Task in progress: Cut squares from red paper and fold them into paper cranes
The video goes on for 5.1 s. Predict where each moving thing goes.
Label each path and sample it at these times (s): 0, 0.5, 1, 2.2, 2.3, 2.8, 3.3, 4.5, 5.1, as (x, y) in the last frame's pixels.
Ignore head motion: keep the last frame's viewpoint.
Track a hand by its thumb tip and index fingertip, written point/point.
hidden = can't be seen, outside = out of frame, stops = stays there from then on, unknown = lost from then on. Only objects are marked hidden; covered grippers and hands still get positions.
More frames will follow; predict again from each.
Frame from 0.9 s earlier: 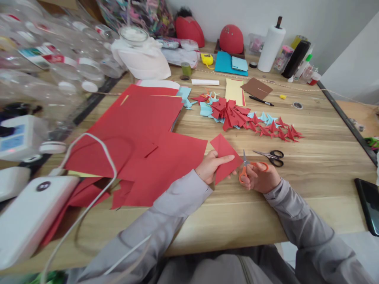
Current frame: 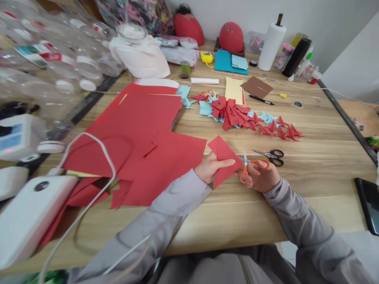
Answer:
folded red paper square: (225, 156) (226, 161) (228, 165) (232, 167) (232, 167) (233, 168) (231, 169) (236, 173) (234, 174)
orange-handled scissors: (248, 165) (247, 166) (247, 167) (249, 167) (249, 167) (249, 165) (250, 165) (251, 167) (256, 156)
left hand: (237, 162)/(234, 158) (236, 154)/(237, 156) (236, 157)/(233, 156) (237, 158)/(234, 157) (238, 158)/(235, 158) (235, 159)/(235, 158) (236, 159)/(235, 157) (239, 163)/(237, 162) (238, 164)/(239, 161)
right hand: (257, 161)/(258, 173) (256, 163)/(258, 177) (255, 160)/(257, 176) (256, 160)/(258, 178) (256, 159)/(258, 178) (257, 160)/(260, 175) (258, 160)/(260, 174) (256, 157)/(262, 175) (266, 156)/(267, 170)

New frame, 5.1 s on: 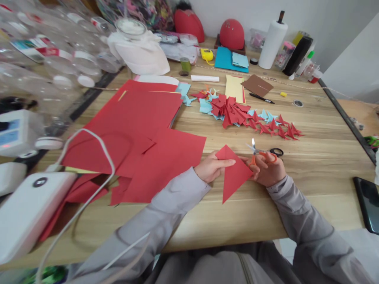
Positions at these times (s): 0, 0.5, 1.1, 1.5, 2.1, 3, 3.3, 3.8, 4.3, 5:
folded red paper square: (234, 172) (230, 155) (238, 175) (240, 175) (240, 175) (242, 175) (241, 177) (240, 176) (238, 170) (232, 162)
orange-handled scissors: (256, 155) (258, 157) (252, 169) (252, 165) (251, 162) (251, 164) (251, 164) (251, 163) (261, 155) (260, 162)
left hand: (238, 162)/(239, 160) (235, 150)/(232, 148) (241, 167)/(239, 165) (240, 162)/(239, 162) (239, 161)/(240, 161) (239, 159)/(239, 159) (240, 160)/(239, 163) (238, 158)/(238, 159) (236, 154)/(236, 156) (234, 152)/(233, 152)
right hand: (266, 154)/(267, 168) (269, 154)/(269, 171) (257, 161)/(264, 175) (258, 159)/(261, 175) (258, 158)/(263, 172) (257, 160)/(263, 174) (255, 161)/(260, 175) (259, 159)/(263, 171) (269, 153)/(273, 168) (268, 158)/(275, 172)

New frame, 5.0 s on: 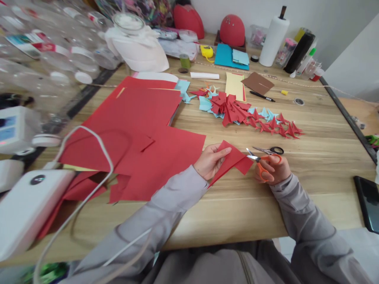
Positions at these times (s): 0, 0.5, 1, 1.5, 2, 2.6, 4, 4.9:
folded red paper square: (232, 160) (234, 171) (238, 179) (247, 180) (248, 183) (245, 181) (248, 184) (242, 183)
orange-handled scissors: (260, 161) (255, 163) (254, 166) (254, 164) (253, 166) (252, 165) stops
left hand: (234, 150)/(233, 150) (238, 156)/(237, 156) (241, 163)/(240, 164) (241, 160)/(243, 162) (243, 165)/(245, 167) (242, 162)/(243, 164) (241, 165)/(243, 166) (240, 162)/(241, 163)
right hand: (269, 156)/(275, 170) (262, 157)/(270, 170) (260, 158)/(268, 172) (260, 158)/(266, 173) (260, 161)/(267, 174) (256, 159)/(260, 173) (255, 159)/(264, 176) (256, 160)/(261, 174)

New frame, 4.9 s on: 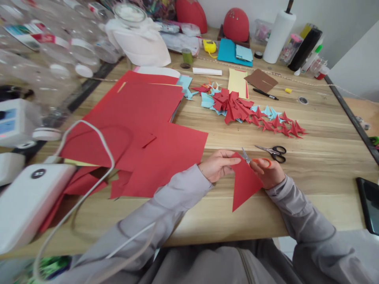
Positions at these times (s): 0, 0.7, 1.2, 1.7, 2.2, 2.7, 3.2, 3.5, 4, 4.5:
folded red paper square: (244, 181) (245, 179) (242, 180) (242, 175) (242, 169) (238, 168) (237, 168) (232, 163) (244, 159) (238, 162)
orange-handled scissors: (252, 163) (252, 162) (250, 160) (259, 151) (256, 151) (248, 156) (250, 161) (250, 162) (258, 155) (259, 156)
red paper offcut strip: hidden hidden hidden hidden hidden (229, 160) (228, 163) (223, 161) (183, 169) (173, 164)
left hand: (242, 161)/(243, 161) (243, 155)/(242, 159) (242, 154)/(240, 160) (241, 153)/(235, 159) (240, 148)/(238, 152) (238, 146)/(238, 149) (237, 146)/(229, 155) (231, 139)/(224, 149) (203, 149)/(199, 152) (246, 155)/(243, 152)
right hand: (259, 159)/(264, 173) (255, 159)/(262, 173) (256, 158)/(260, 171) (266, 152)/(266, 164) (254, 158)/(258, 158) (242, 163)/(252, 155) (244, 168)/(248, 157) (244, 171)/(248, 159) (251, 162)/(255, 152) (253, 167)/(255, 154)

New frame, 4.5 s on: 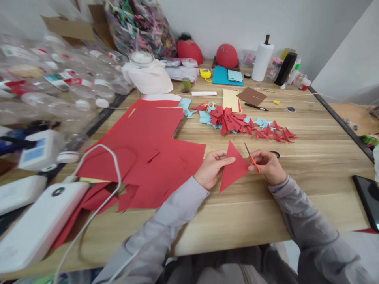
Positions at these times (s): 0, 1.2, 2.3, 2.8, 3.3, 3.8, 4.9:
orange-handled scissors: (252, 160) (243, 163) (243, 165) (245, 162) (245, 169) (245, 176) (282, 157)
left hand: (239, 160)/(237, 158) (233, 157)/(230, 158) (233, 157)/(231, 159) (234, 158)/(230, 160) (234, 158)/(232, 160) (236, 160)/(234, 161) (232, 154)/(232, 155)
right hand: (247, 171)/(249, 159) (248, 171)/(245, 165) (242, 173)/(244, 168) (243, 170)/(247, 165) (243, 172)/(244, 169) (239, 184)/(246, 176) (284, 156)/(288, 155)

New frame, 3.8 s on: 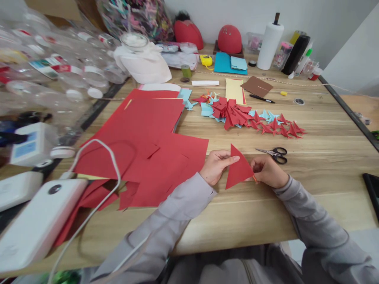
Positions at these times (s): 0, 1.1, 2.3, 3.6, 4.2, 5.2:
folded red paper square: (238, 167) (242, 159) (241, 166) (242, 167) (243, 166) (238, 160)
orange-handled scissors: (253, 177) (291, 155) (295, 154) stops
left hand: (242, 158)/(240, 158) (238, 150)/(238, 151) (243, 153)/(233, 161) (241, 161)/(233, 158) (240, 161)/(233, 156) (234, 154)/(229, 151)
right hand: (244, 183)/(252, 174) (292, 153)/(295, 152) (245, 170)/(242, 167) (248, 159)/(248, 164) (255, 156)/(254, 159) (258, 151)/(258, 149)

